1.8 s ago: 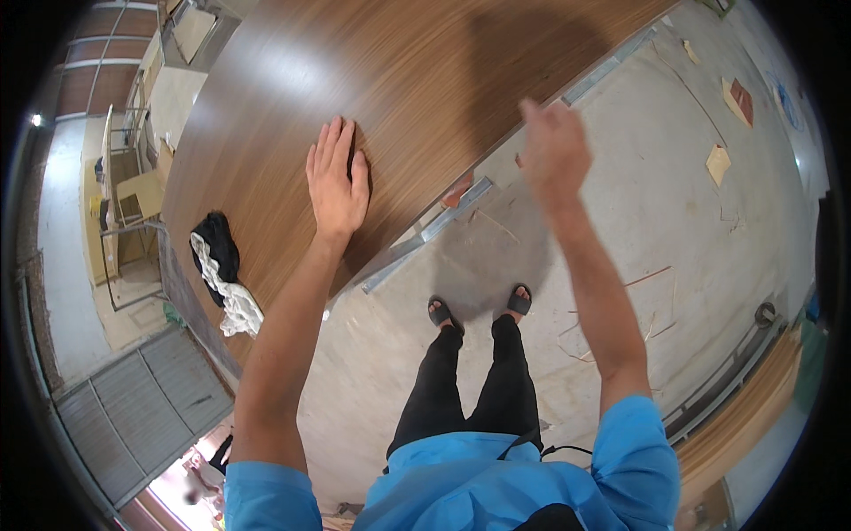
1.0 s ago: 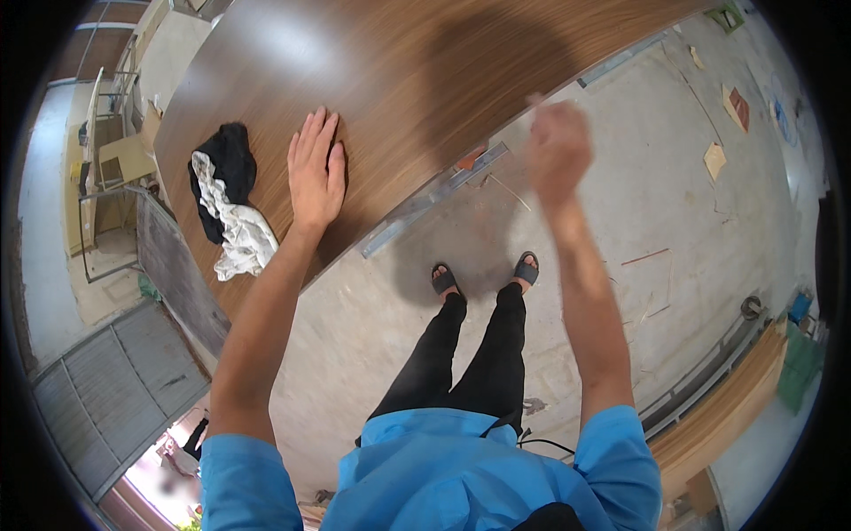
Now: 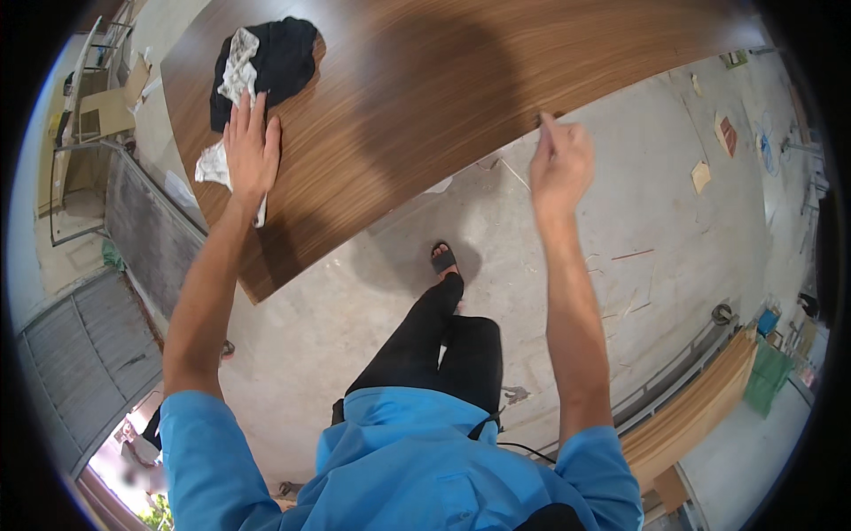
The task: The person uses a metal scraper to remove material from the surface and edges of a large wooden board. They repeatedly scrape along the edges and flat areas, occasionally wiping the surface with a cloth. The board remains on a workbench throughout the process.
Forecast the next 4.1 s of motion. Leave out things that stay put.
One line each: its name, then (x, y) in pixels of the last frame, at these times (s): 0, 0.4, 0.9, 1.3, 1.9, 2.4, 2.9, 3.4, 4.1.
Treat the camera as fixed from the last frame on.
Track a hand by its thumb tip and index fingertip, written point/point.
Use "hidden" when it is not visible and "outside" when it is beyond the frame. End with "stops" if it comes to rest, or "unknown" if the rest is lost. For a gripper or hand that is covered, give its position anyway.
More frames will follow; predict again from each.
small metal scraper blade: (543, 121) (410, 194) (363, 215) (357, 224) (326, 290) (411, 270) (405, 195) (356, 231) (364, 220)
left hand: (273, 123)/(260, 94) (282, 101)/(265, 74) (293, 93)/(274, 67) (297, 92)/(281, 64) (317, 133)/(307, 96) (375, 217)/(404, 197) (313, 105)/(313, 66) unknown
right hand: (523, 139)/(523, 118) (438, 198)/(431, 179) (390, 214)/(372, 199) (381, 242)/(358, 225) (341, 306)/(331, 292) (408, 276)/(412, 269) (418, 220)/(404, 204) (391, 240)/(366, 222) (389, 236)/(370, 214)

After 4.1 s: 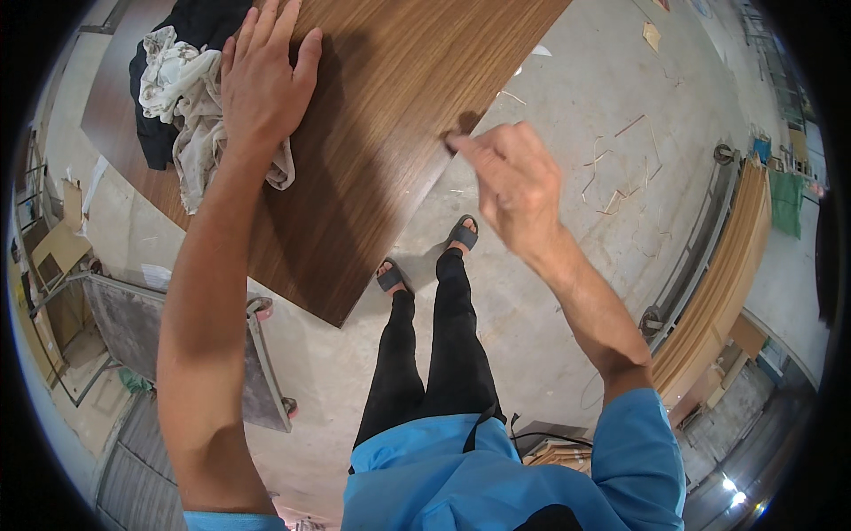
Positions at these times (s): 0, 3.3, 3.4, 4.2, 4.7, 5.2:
small metal scraper blade: (452, 141) (366, 297) (360, 304) (363, 260) (421, 226) (407, 244)
right hand: (489, 149)/(463, 125) (387, 325)/(377, 316) (380, 324)/(369, 314) (383, 308)/(360, 288) (437, 252)/(422, 240) (438, 245)/(418, 228)

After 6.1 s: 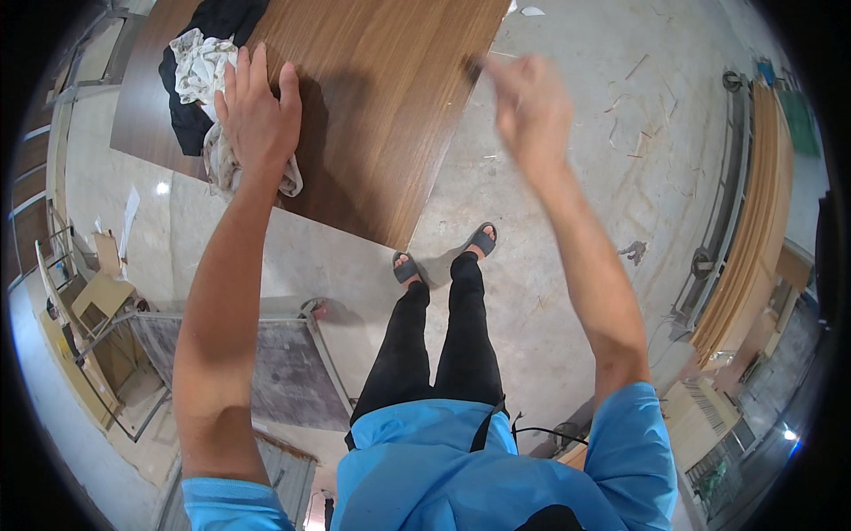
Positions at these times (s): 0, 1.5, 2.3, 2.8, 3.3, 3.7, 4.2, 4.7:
small metal scraper blade: (476, 64) (414, 228) (422, 218) (422, 182) (411, 214) (461, 199) (465, 273) (475, 276)
left hand: (289, 67)/(258, 44) (286, 64)/(256, 43) (292, 53)/(258, 37) (290, 50)/(257, 33) (294, 48)/(260, 33) (283, 52)/(255, 36) (473, 285)/(460, 270) (394, 267)/(410, 265)
right hand: (498, 109)/(478, 84) (448, 210)/(422, 197) (453, 229)/(425, 212) (451, 229)/(422, 213) (442, 235)/(413, 228) (462, 224)/(457, 201) (473, 285)/(480, 256) (467, 285)/(467, 272)

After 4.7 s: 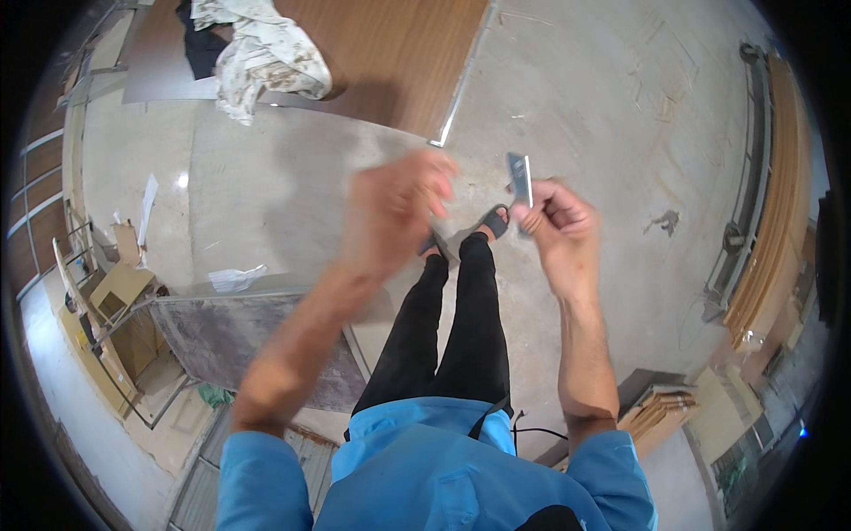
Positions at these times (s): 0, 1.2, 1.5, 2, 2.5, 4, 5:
small metal scraper blade: (521, 186) (437, 145) (430, 100) outside (496, 52) (489, 21) outside
left hand: (426, 165)/(445, 162) outside outside outside outside (364, 5)/outside (356, 19)/outside
right hand: (513, 197)/(512, 181) (476, 183)/(448, 159) (473, 160)/(449, 133) (504, 9)/outside (494, 84)/(489, 61) (507, 25)/(490, 0) (528, 2)/outside

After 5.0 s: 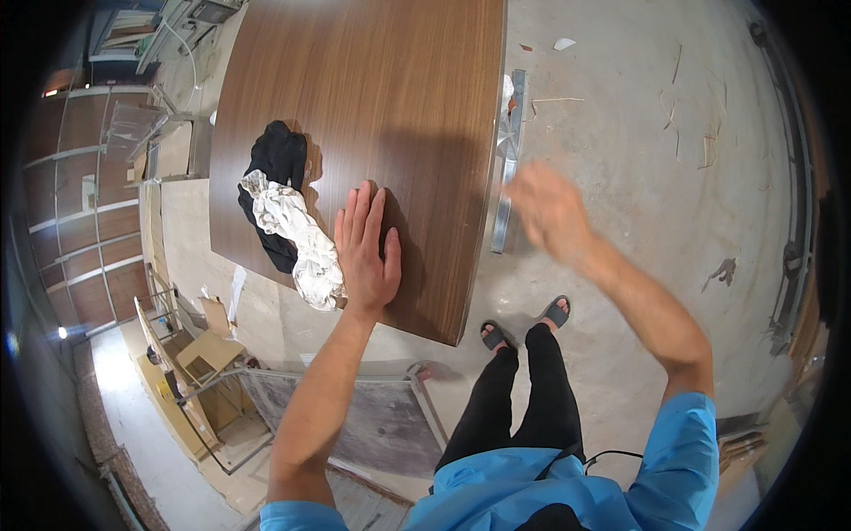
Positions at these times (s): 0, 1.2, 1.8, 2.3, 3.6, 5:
small metal scraper blade: (503, 190) (491, 57) (493, 190) (484, 201) (490, 117) (487, 185)
right hand: (524, 182)/(496, 165) (519, 73)/(495, 57) (523, 184)/(488, 177) (520, 203)/(487, 195) (528, 124)/(496, 112) (518, 183)/(490, 172)

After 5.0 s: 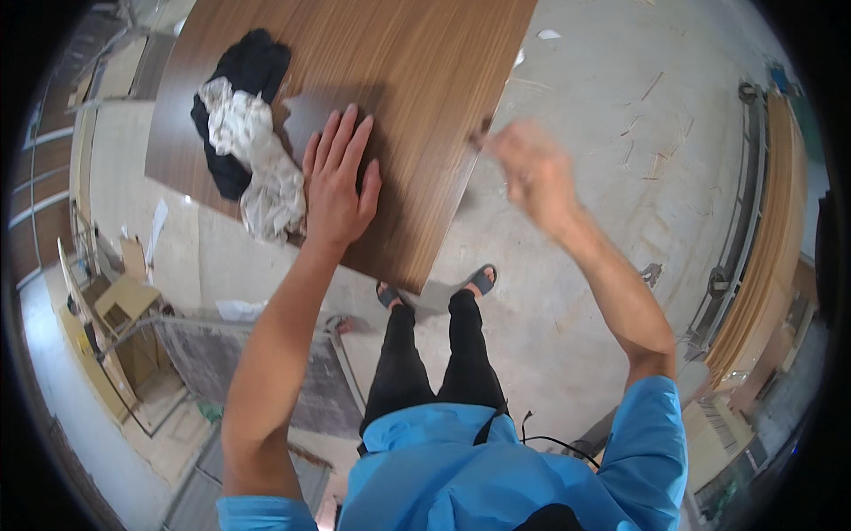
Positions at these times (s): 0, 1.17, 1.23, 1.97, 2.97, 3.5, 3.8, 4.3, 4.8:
small metal scraper blade: (479, 138) (408, 315) (405, 323) (448, 365) (452, 194) (478, 121) (430, 282) (538, 8) (551, 31)
left hand: (368, 163)/(367, 119) (371, 152)/(369, 116) (372, 151)/(370, 115) (438, 248)/(460, 205) (488, 67)/(503, 37) (456, 40)/(459, 8) (487, 80)/(495, 22) outside (452, 8)/outside
right hand: (509, 144)/(486, 126) (451, 308)/(428, 294) (442, 327)/(418, 315) (451, 370)/(449, 363) (462, 198)/(462, 185) (474, 144)/(478, 128) (441, 289)/(441, 282) (540, 28)/(540, 20) (556, 48)/(552, 32)

